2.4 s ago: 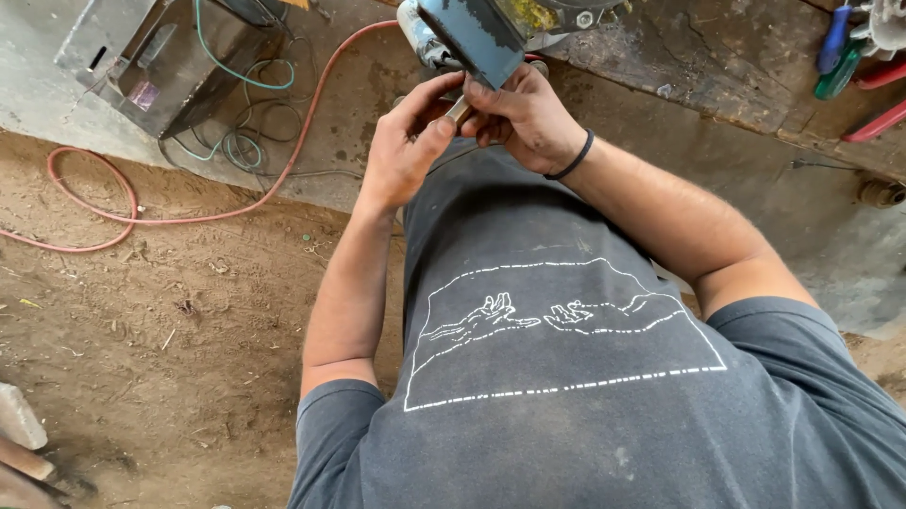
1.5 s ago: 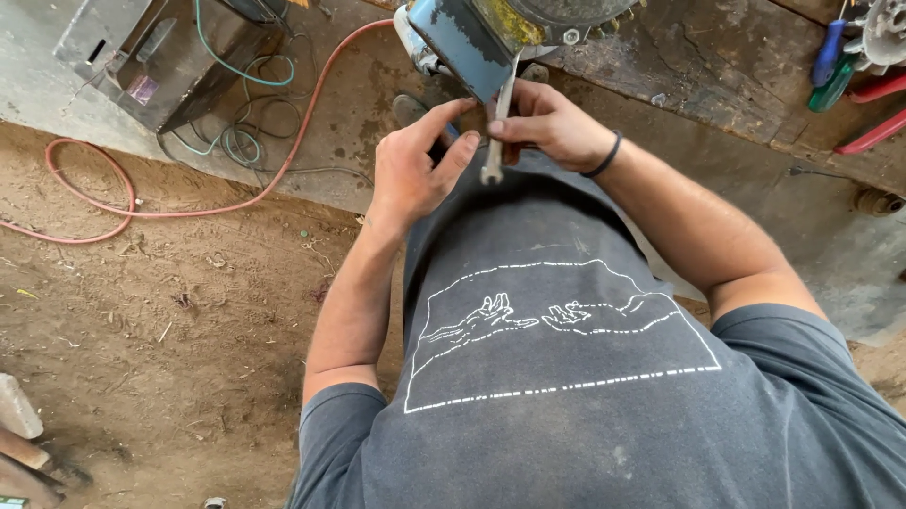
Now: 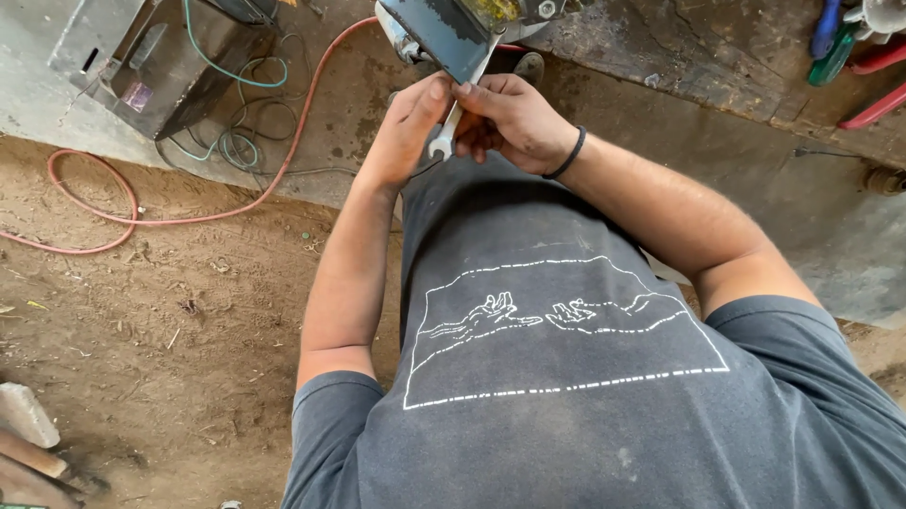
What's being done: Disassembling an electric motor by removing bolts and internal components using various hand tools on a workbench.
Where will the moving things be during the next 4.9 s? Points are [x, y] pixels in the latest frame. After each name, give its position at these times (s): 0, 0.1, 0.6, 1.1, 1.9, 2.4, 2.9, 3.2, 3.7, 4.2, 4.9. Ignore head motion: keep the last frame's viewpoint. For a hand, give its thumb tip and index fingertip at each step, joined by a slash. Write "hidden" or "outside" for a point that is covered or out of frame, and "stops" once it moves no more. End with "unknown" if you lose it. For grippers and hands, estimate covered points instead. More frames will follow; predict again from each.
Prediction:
silver combination wrench: [462, 102] [457, 101] [561, 30] [514, 103] [456, 90] [558, 38] [535, 84] [494, 94] [479, 92] [561, 26] [483, 95]
left hand: [449, 85]/[458, 118] [439, 96]/[458, 102] [474, 115]/[485, 93] [485, 91]/[501, 74] [436, 72]/[463, 96] [459, 95]/[472, 70] [489, 98]/[502, 50] [472, 88]/[476, 75] [464, 95]/[483, 75] [475, 106]/[483, 80] [465, 96]/[478, 79]
right hand: [460, 87]/[455, 117] [455, 85]/[448, 113] [579, 32]/[595, 59] [500, 139]/[502, 142] [459, 84]/[444, 114] [569, 43]/[607, 68] [544, 106]/[538, 98] [490, 109]/[474, 97] [472, 98]/[464, 100] [582, 26]/[611, 51] [473, 114]/[466, 107]

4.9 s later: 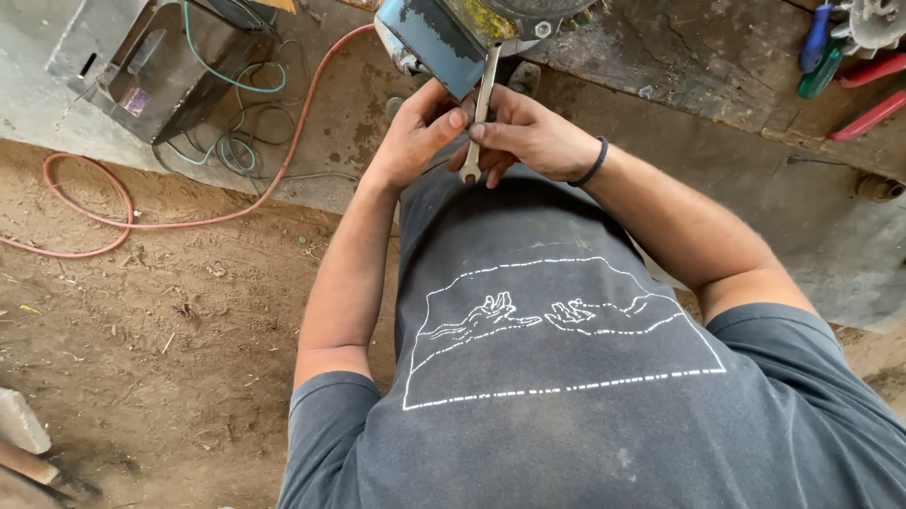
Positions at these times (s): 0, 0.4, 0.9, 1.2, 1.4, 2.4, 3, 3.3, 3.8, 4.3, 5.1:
silver combination wrench: [481, 110] [466, 114] [463, 114] [538, 76] [544, 62] [474, 111] [562, 55] [589, 63] [611, 64] [612, 41] [605, 57]
left hand: [464, 113]/[476, 94] [462, 118]/[469, 108] [452, 124]/[476, 101] [451, 130]/[476, 98] [464, 131]/[484, 92] [456, 119]/[474, 85] [478, 111]/[469, 110] [505, 60]/[499, 69] [512, 25]/[501, 34] [516, 23]/[500, 36] [506, 31]/[494, 22]
right hand: [471, 129]/[464, 121] [456, 122]/[451, 122] [453, 120]/[451, 125] [544, 96]/[539, 111] [561, 68]/[579, 84] [467, 118]/[451, 119] [588, 58]/[597, 66] [612, 68]/[624, 82] [633, 58]/[649, 62] [638, 36]/[650, 40] [631, 53]/[645, 54]

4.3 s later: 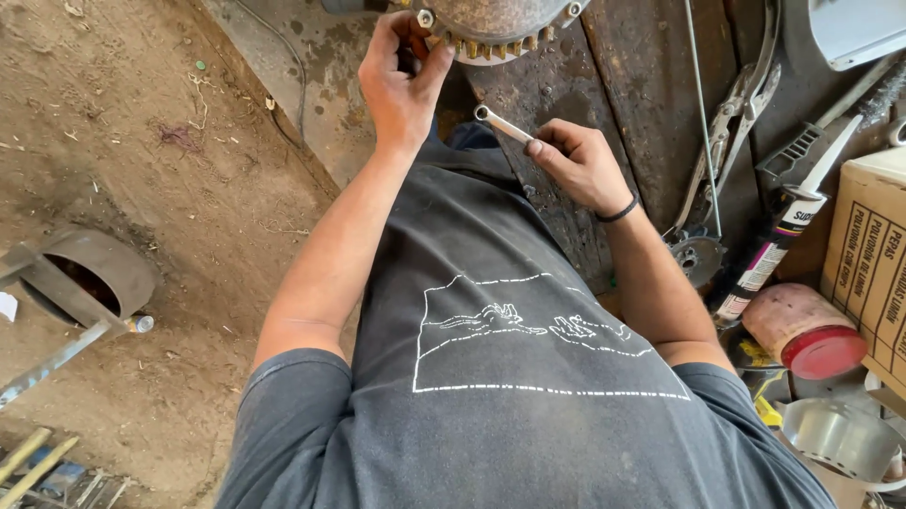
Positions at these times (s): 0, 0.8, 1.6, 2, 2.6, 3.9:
silver combination wrench: [512, 131] [502, 139] [505, 133] [504, 130] [491, 135] [574, 147]
small metal bolt: hidden hidden hidden hidden [417, 27] [532, 131]
left hand: [448, 41]/[429, 37] [438, 39]/[433, 22] [436, 32]/[428, 21] [435, 34]/[432, 11] [433, 37]/[427, 22] [521, 140]/[523, 129]
right hand: [528, 145]/[536, 157] [518, 152]/[528, 164] [519, 150]/[529, 159] [517, 147]/[525, 155] [508, 153]/[516, 158] [529, 144]/[538, 131]

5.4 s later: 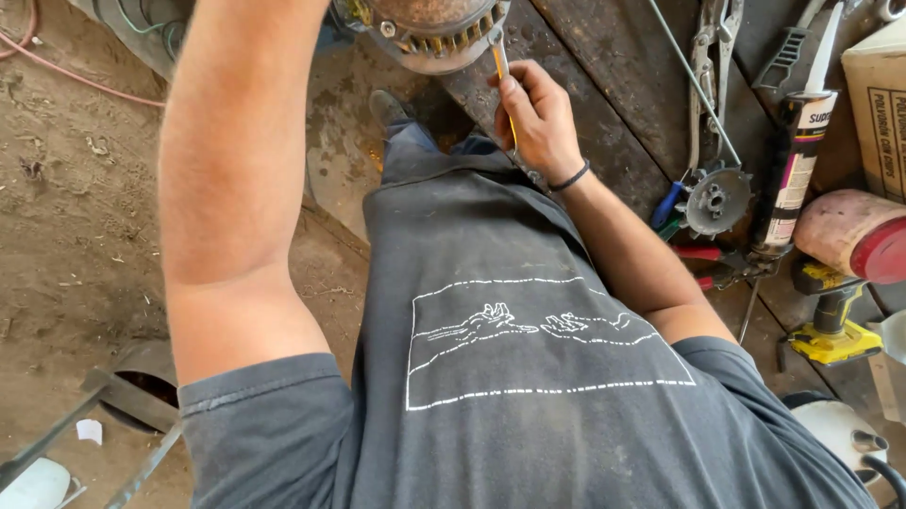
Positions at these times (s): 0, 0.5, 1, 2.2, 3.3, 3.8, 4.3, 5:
silver combination wrench: [504, 78] [501, 59] [495, 66] [481, 38] [488, 67] [472, 74] [494, 88] [520, 104]
right hand: [505, 79]/[492, 88] [501, 74]/[500, 93] [491, 82]/[493, 89] [506, 89]/[505, 49] [492, 75]/[523, 107] [478, 91]/[473, 124] unknown

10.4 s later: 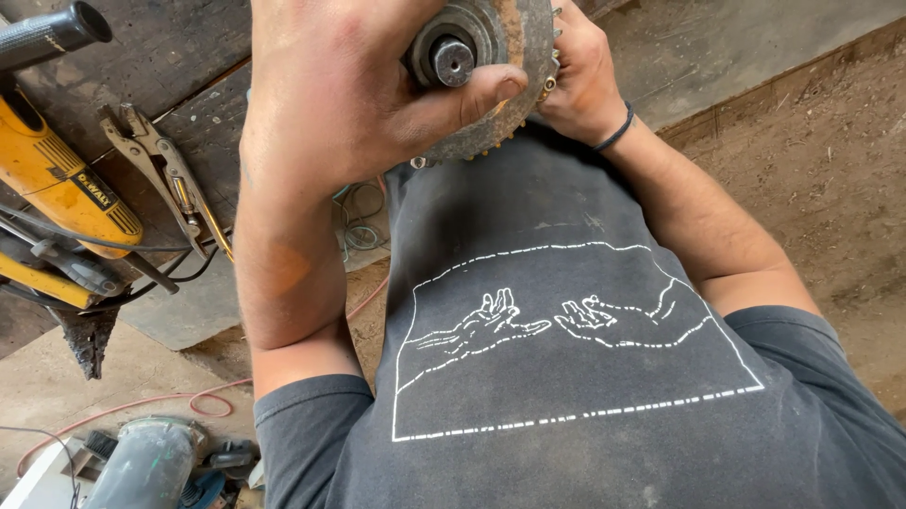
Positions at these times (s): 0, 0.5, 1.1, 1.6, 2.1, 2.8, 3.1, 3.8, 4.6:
right hand: [498, 65]/[513, 49] [498, 70]/[515, 41] [499, 77]/[516, 49] [499, 79]/[516, 53] [497, 70]/[512, 49] [500, 57]/[512, 51] [513, 56]/[515, 49] [508, 58]/[514, 53] [512, 64]/[535, 68]

